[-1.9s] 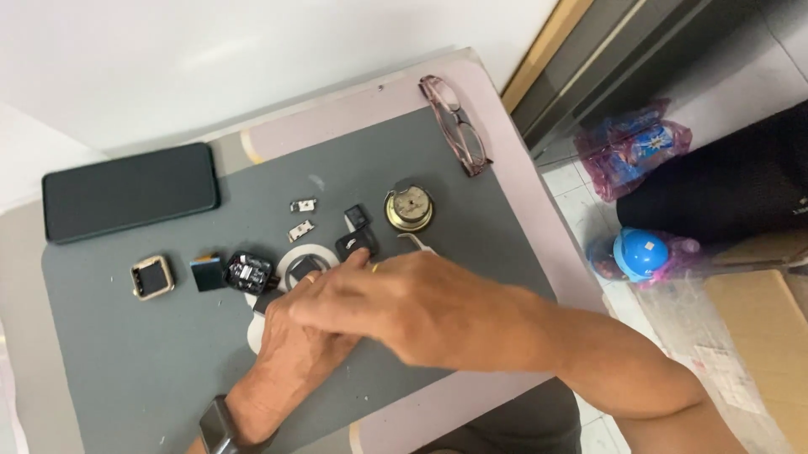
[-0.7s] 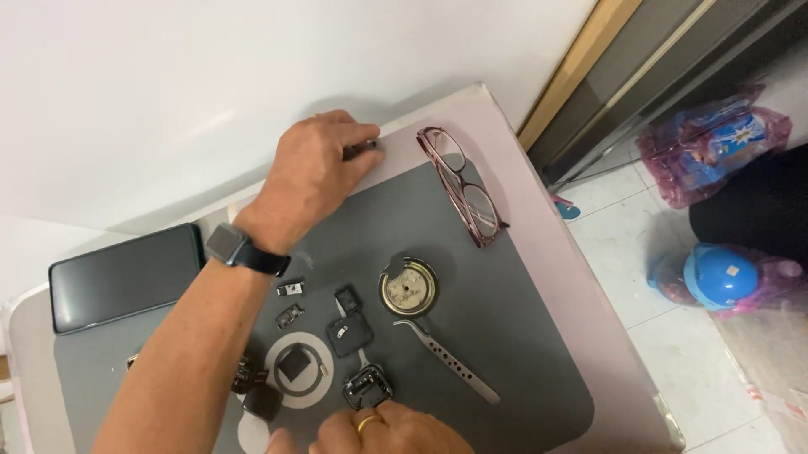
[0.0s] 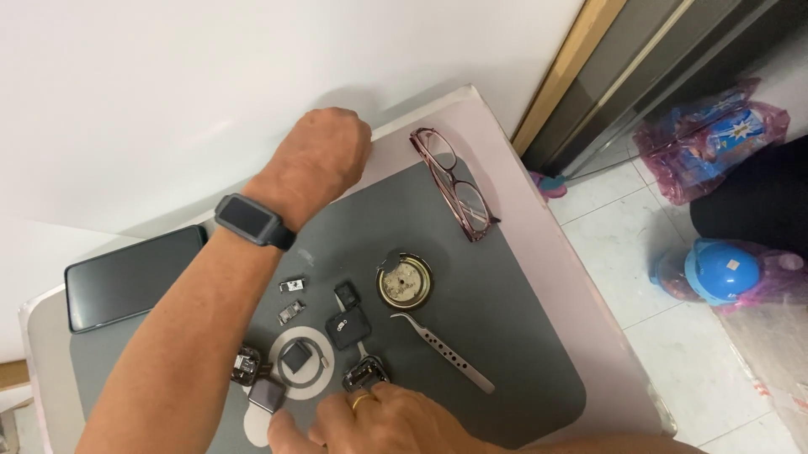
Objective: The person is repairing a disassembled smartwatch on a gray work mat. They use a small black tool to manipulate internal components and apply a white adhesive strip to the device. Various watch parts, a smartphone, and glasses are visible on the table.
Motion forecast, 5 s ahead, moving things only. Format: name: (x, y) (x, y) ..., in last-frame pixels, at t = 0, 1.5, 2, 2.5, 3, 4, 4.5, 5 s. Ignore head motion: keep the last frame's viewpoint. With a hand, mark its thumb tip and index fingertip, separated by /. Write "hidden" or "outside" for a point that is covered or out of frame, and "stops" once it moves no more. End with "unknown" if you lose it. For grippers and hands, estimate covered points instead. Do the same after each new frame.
small black screwdriver: hidden hidden hidden (320, 419) outside outside outside outside
black smartwatch body: (366, 376) (366, 376) (359, 381) (353, 387) (325, 417) (312, 429) (312, 418) (320, 413)
left hand: (340, 146)/(337, 167) (338, 217)/(336, 232) (260, 311)/(249, 335) (366, 399)/(333, 385) (333, 440)/(311, 408) (314, 446)/(306, 404) (322, 438)/(304, 396) (327, 437)/(311, 388)
right hand: (277, 442)/(284, 412) outside/(270, 416) (338, 410)/(274, 399) (308, 424)/(272, 404) (272, 446)/(222, 443) (253, 450)/outside outside outside

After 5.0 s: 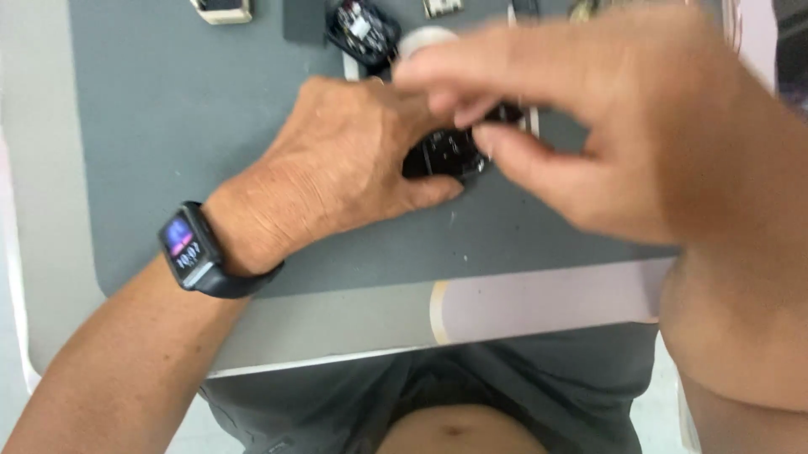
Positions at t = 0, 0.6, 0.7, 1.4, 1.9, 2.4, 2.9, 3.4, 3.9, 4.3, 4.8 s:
small black screwdriver: (502, 115) (497, 112) (500, 114) (506, 99) (490, 116) (518, 86) (517, 84) (523, 76) (485, 116) (487, 112) (529, 83)
left hand: (448, 185)/(456, 113) (439, 184)/(451, 124) (440, 182)/(431, 137) (439, 177)/(419, 144) (445, 173)/(420, 135) (446, 166)/(406, 149) (454, 178)/(462, 71) (454, 170)/(416, 135) (447, 163)/(410, 143) (452, 171)/(415, 135) (460, 179)/(416, 149)
right hand: (480, 112)/(410, 88) (486, 101)/(422, 63) (475, 100)/(429, 69) (479, 87)/(434, 55) (484, 111)/(417, 71) (493, 74)/(433, 49) (502, 83)/(434, 30) (499, 80)/(432, 38) (493, 90)/(394, 43) (488, 93)/(403, 60) (487, 74)/(450, 41)

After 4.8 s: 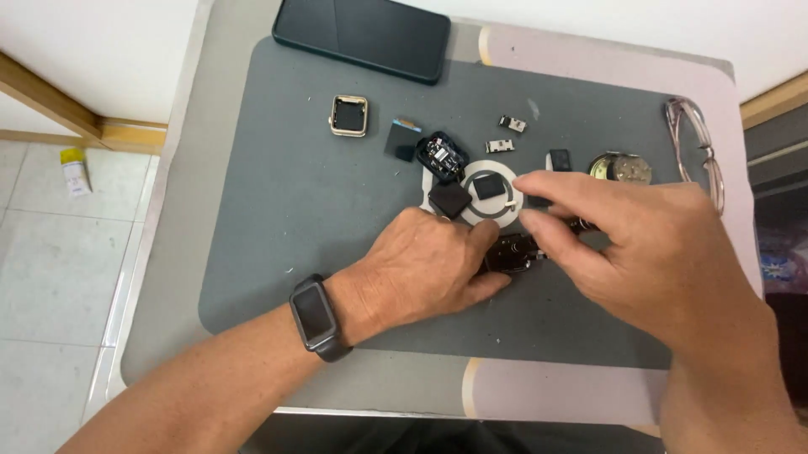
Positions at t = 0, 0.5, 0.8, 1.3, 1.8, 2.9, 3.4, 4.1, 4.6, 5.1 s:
small black screwdriver: (573, 226) (553, 241) (563, 238) (580, 233) (571, 239) (561, 247) (589, 228) (575, 246) (585, 237) (569, 248)
left hand: (500, 276)/(468, 247) (501, 274)/(471, 247) (499, 276)/(473, 250) (498, 278)/(488, 234) (500, 279)/(471, 250) (500, 282)/(471, 253) (500, 284)/(472, 253) (501, 282)/(479, 250) (502, 283)/(479, 247) (500, 286)/(496, 233)
right hand: (543, 213)/(521, 190) (546, 236)/(500, 203) (553, 242)/(501, 202) (549, 213)/(526, 195) (558, 258)/(519, 202) (548, 255)/(511, 206) (550, 229)/(526, 192) (565, 249)/(527, 205) (544, 231)/(533, 203) (553, 252)/(516, 204)

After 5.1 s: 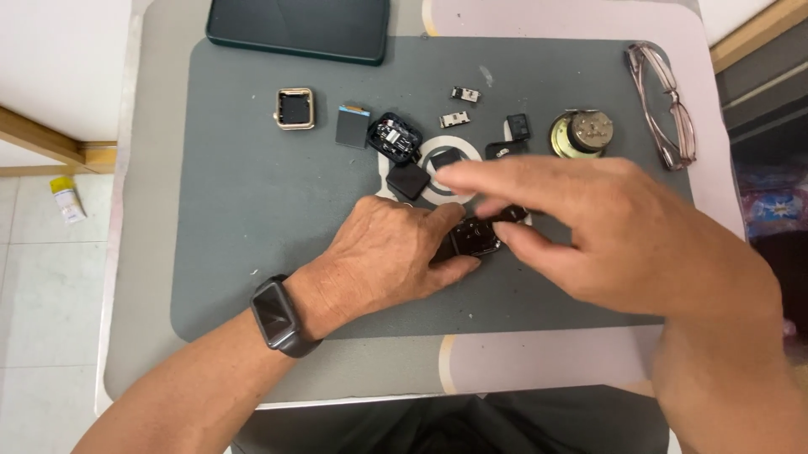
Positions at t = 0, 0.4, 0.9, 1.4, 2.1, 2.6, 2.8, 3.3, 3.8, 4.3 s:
small black screwdriver: (510, 214) (512, 210) (532, 198) (526, 208) (524, 203) (530, 192) (527, 193) (522, 203) (526, 199) (519, 209)
left hand: (468, 260)/(459, 208) (469, 260)/(444, 225) (469, 257)/(444, 231) stops
right hand: (498, 220)/(450, 177) (490, 215)/(452, 173) (492, 202)/(470, 159) (516, 220)/(467, 175) (513, 220)/(468, 169) (514, 211)/(475, 162) (501, 215)/(474, 154) (503, 204)/(465, 169) (503, 202)/(466, 160) (506, 217)/(466, 166)

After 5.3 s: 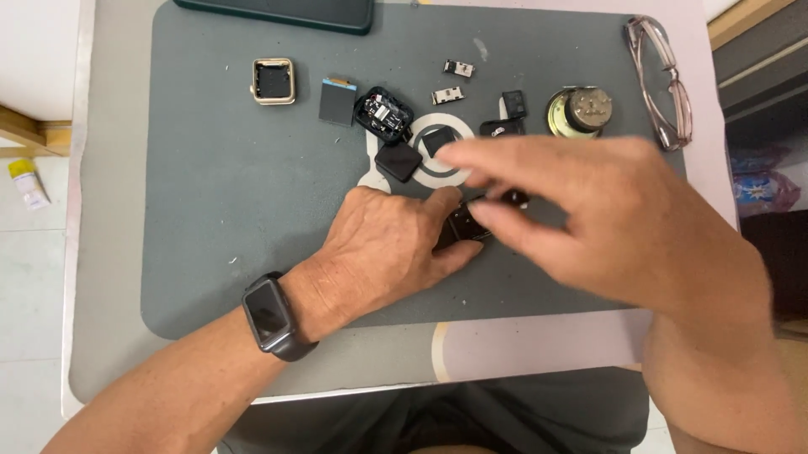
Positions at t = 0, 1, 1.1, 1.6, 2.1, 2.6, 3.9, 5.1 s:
small black screwdriver: (511, 198) (522, 188) (533, 175) (512, 198) (524, 188) (530, 174) stops
right hand: (488, 195)/(451, 155) (490, 189)/(466, 156) (490, 170)/(472, 141) (504, 206)/(462, 146) (506, 196)/(468, 138) (500, 177)/(461, 137) (495, 180)/(461, 140) (490, 179)/(464, 140)

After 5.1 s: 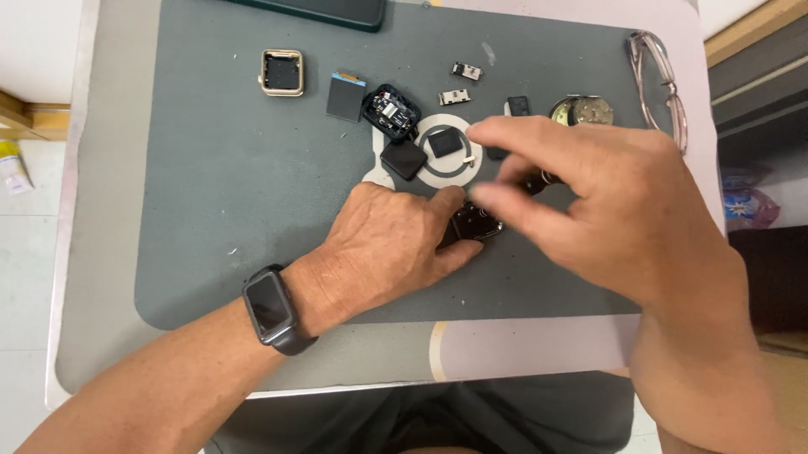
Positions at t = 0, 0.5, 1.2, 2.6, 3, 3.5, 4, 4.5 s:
small black screwdriver: (537, 183) (524, 197) (527, 188) (549, 175) (537, 180) (526, 194) (537, 186) (516, 202)
right hand: (500, 181)/(478, 141) (515, 206)/(468, 140) (505, 184)/(468, 127) (525, 183)/(485, 133) (516, 190)/(479, 139) (510, 201)/(470, 138) (506, 176)/(471, 148) (514, 209)/(459, 153)

